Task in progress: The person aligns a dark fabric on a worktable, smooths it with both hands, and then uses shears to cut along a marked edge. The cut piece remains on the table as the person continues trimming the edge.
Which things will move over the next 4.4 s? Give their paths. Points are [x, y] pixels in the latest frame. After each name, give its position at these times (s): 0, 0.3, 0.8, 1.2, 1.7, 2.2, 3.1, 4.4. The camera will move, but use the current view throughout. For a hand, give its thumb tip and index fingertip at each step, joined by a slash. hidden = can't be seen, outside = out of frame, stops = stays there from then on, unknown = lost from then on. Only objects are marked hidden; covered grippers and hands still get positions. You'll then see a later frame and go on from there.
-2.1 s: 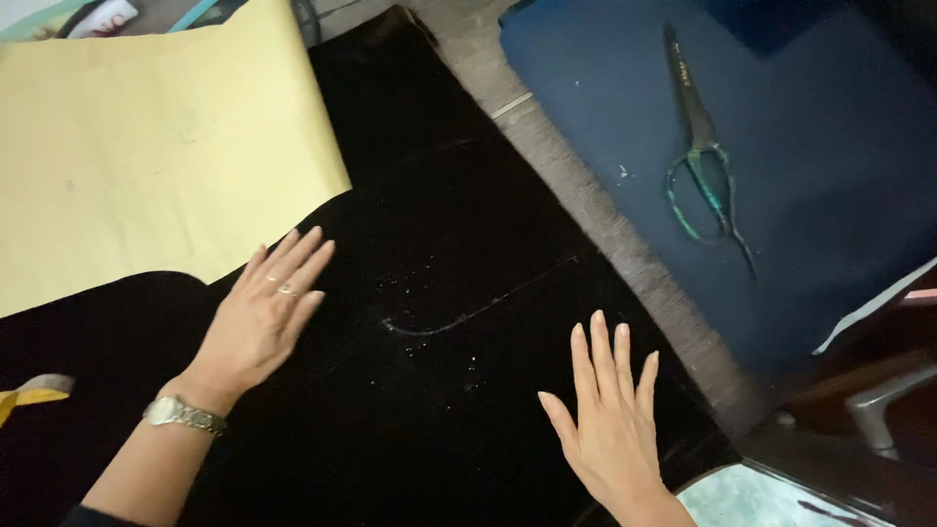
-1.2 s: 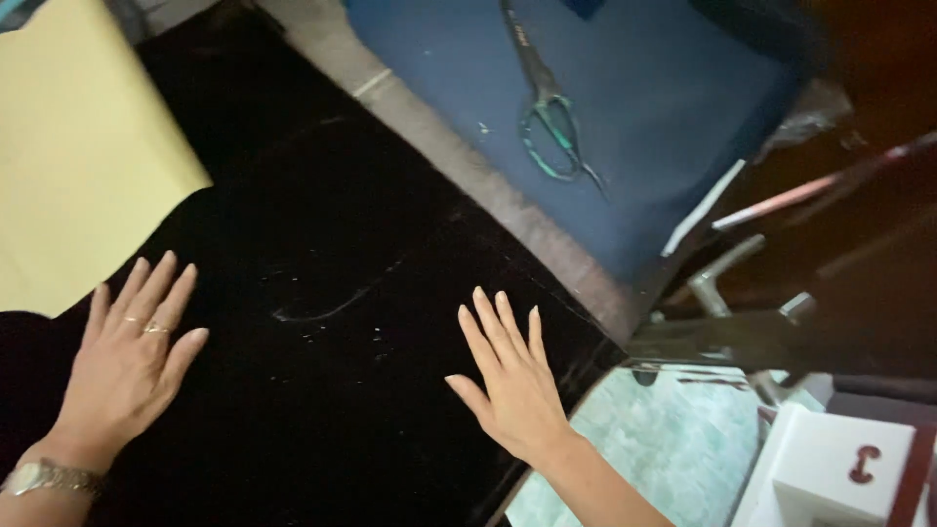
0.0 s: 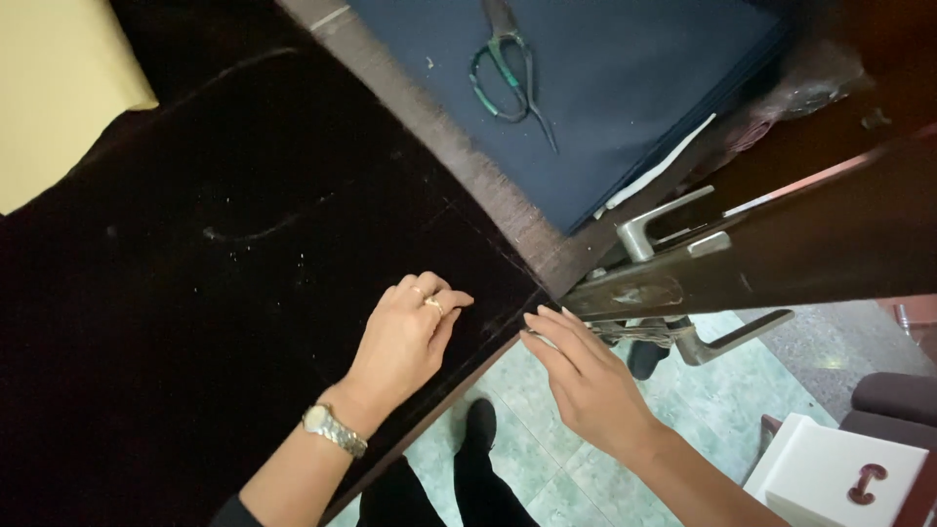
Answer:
left hand: [456, 310]/[471, 302] [448, 311]/[470, 291] [470, 324]/[473, 266] [504, 364]/[514, 301] [446, 296]/[446, 238] [435, 286]/[432, 227] [399, 184]/[399, 129] [236, 104]/[240, 59]
right hand: [554, 358]/[523, 337] [561, 353]/[530, 329] [533, 378]/[503, 360] [542, 367]/[514, 355] [502, 316]/[512, 262] [441, 311]/[473, 249] [428, 279]/[457, 217] [428, 281]/[457, 219]

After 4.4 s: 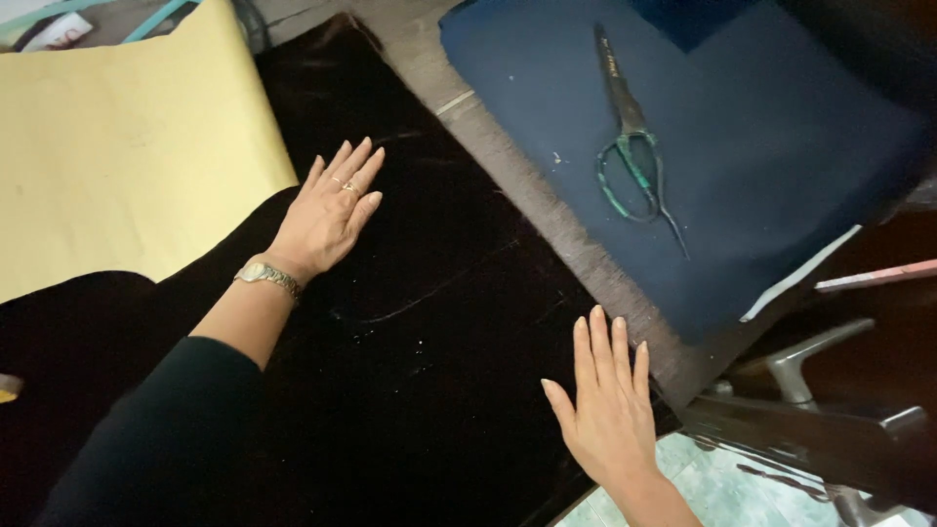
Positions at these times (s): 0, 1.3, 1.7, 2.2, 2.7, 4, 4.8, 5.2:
large green-handled shears: [632, 130] [632, 130] [632, 130] [632, 130] [632, 130] [632, 130] [644, 118] [656, 394]
left hand: [378, 198]/[383, 153] [351, 385]/[353, 322] [353, 477]/[353, 418] outside outside outside [259, 441]/[259, 401] [393, 416]/[404, 381]
right hand: [545, 382]/[581, 321] [671, 429]/[656, 385] [649, 459]/[625, 438] [528, 460]/[512, 392] [526, 453]/[508, 385] [619, 222]/[623, 185] [607, 190]/[644, 142] [634, 431]/[643, 434]

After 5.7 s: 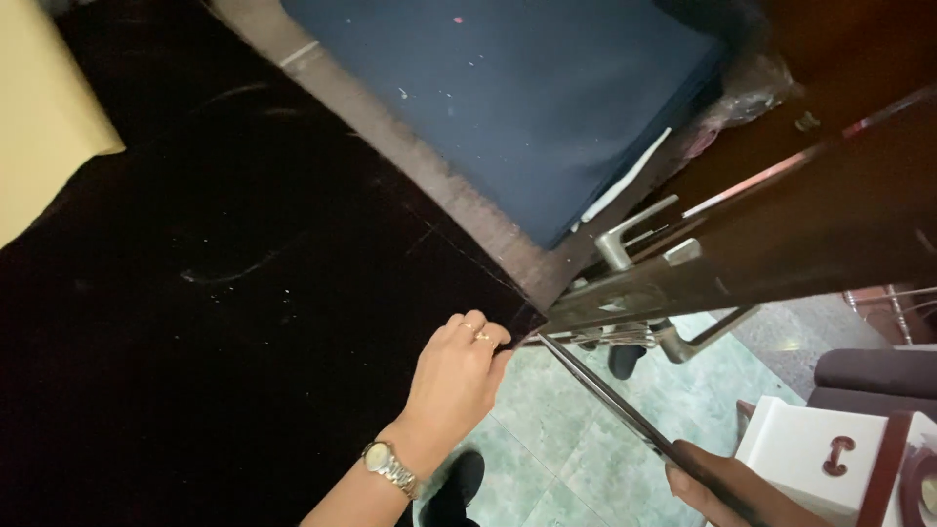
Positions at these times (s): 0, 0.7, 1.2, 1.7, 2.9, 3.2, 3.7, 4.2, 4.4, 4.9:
large green-handled shears: [659, 442] [659, 443] [649, 440] [646, 437] [646, 418] [646, 409] [642, 407] [639, 408] [646, 416] [637, 404]
left hand: [506, 355]/[504, 344] [522, 328]/[512, 332] [519, 324]/[513, 334] [499, 319]/[514, 320] [512, 341]/[518, 317] [512, 341]/[519, 315] [513, 342]/[517, 314] [513, 341]/[518, 310] [514, 338]/[515, 311] [515, 337]/[524, 315]
right hand: [678, 481]/[663, 460] [695, 452]/[668, 479] [666, 451]/[645, 486] [647, 443]/[644, 477] [652, 410]/[620, 441] [652, 410]/[626, 438] [636, 414]/[633, 418] [638, 408]/[649, 449] [654, 417]/[631, 448] [646, 413]/[622, 438]

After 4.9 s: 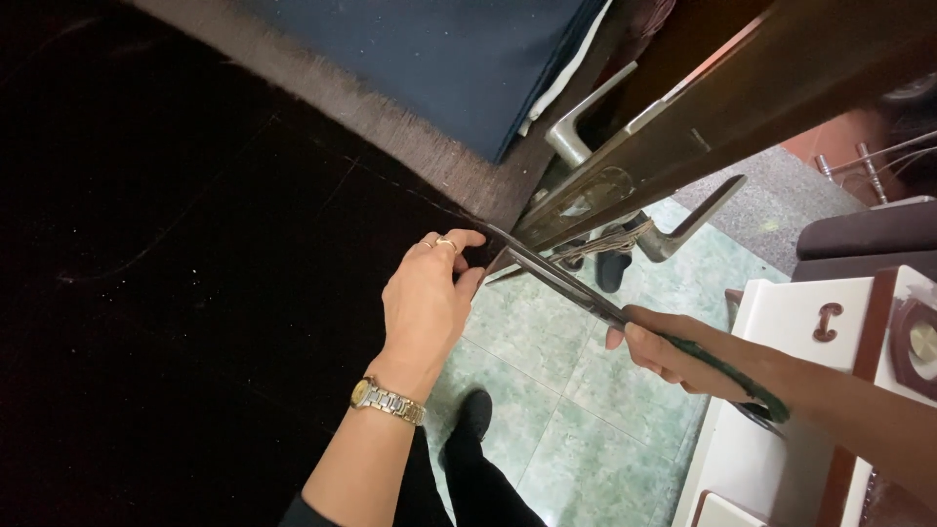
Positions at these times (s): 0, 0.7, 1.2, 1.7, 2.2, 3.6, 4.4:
large green-handled shears: [622, 321] [631, 317] [628, 312] [628, 314] [629, 312] [641, 329] [642, 327]
left hand: [475, 274]/[481, 247] [474, 275]/[480, 246] [474, 276]/[479, 244] [476, 276]/[476, 242] [475, 276]/[468, 240] [472, 258]/[468, 266] [466, 271]/[478, 242]
right hand: [632, 329]/[610, 359] [637, 321]/[622, 360] [631, 325]/[633, 357] [619, 328]/[648, 356] [617, 325]/[647, 359] [644, 328]/[658, 379] [639, 345]/[670, 369]

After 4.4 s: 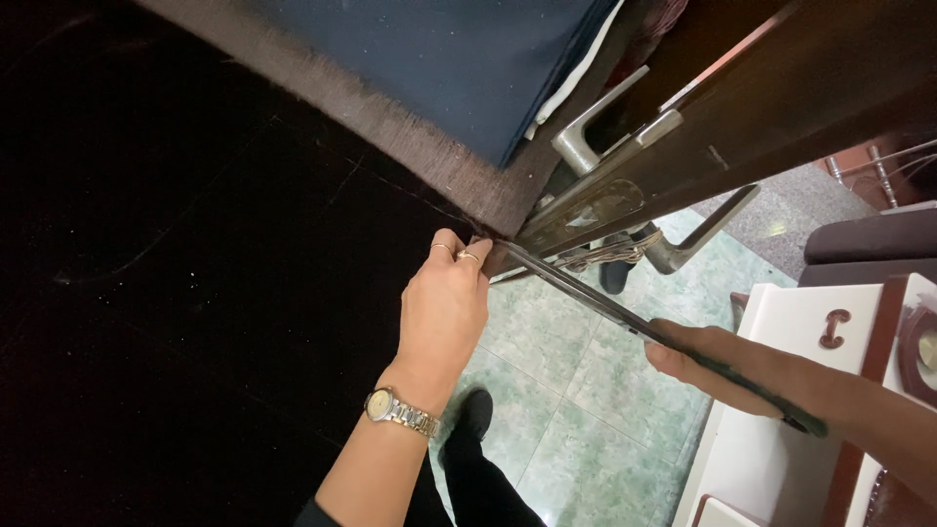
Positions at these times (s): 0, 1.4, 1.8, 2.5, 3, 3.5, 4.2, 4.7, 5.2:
left hand: [470, 272]/[483, 242] [471, 269]/[476, 256] [481, 275]/[485, 259] [479, 271]/[480, 258] [487, 271]/[489, 256] [487, 274]/[490, 254] [471, 271]/[476, 267] [469, 276]/[486, 252] [469, 275]/[478, 237]
right hand: [646, 351]/[676, 376] [642, 345]/[673, 372] [641, 326]/[670, 372] [645, 336]/[672, 365] [644, 339]/[686, 363] [645, 342]/[679, 363] [636, 340]/[668, 358] [639, 339]/[675, 361] [637, 344]/[667, 358]

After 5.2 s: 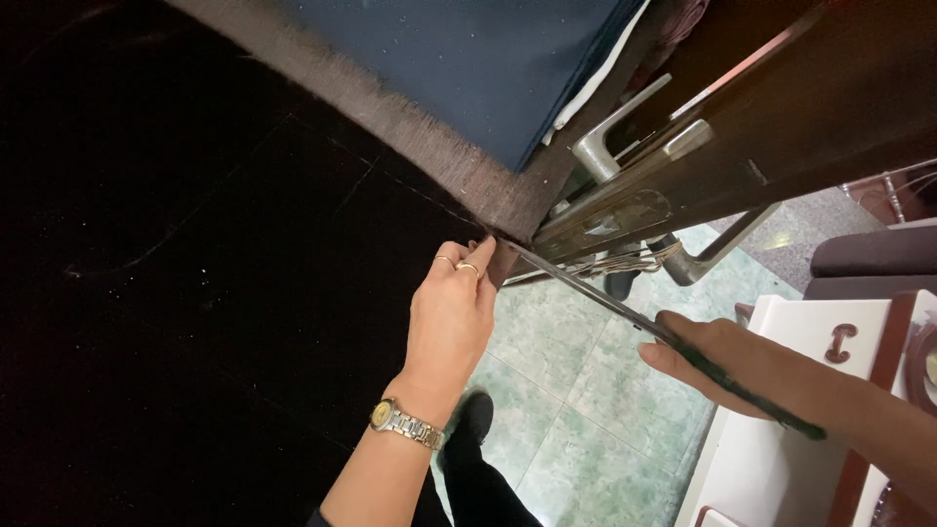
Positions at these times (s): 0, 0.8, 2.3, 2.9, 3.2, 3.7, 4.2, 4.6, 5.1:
large green-handled shears: [656, 331] [655, 331] [671, 323] [665, 326] [649, 323] [638, 316] [636, 309] [638, 309] [642, 320]
left hand: [479, 276]/[490, 239] [480, 271]/[484, 234] [498, 289]/[498, 255] [478, 278]/[479, 252] [479, 278]/[477, 248] [479, 278]/[476, 245] [481, 275]/[476, 241] [480, 275]/[475, 238] [466, 232]/[480, 214]
right hand: [645, 351]/[675, 366] [641, 351]/[675, 361] [747, 294]/[674, 322] [689, 299]/[709, 330] [629, 334]/[679, 354] [625, 335]/[663, 351] [619, 328]/[665, 347] [622, 325]/[671, 340] [630, 340]/[668, 356]

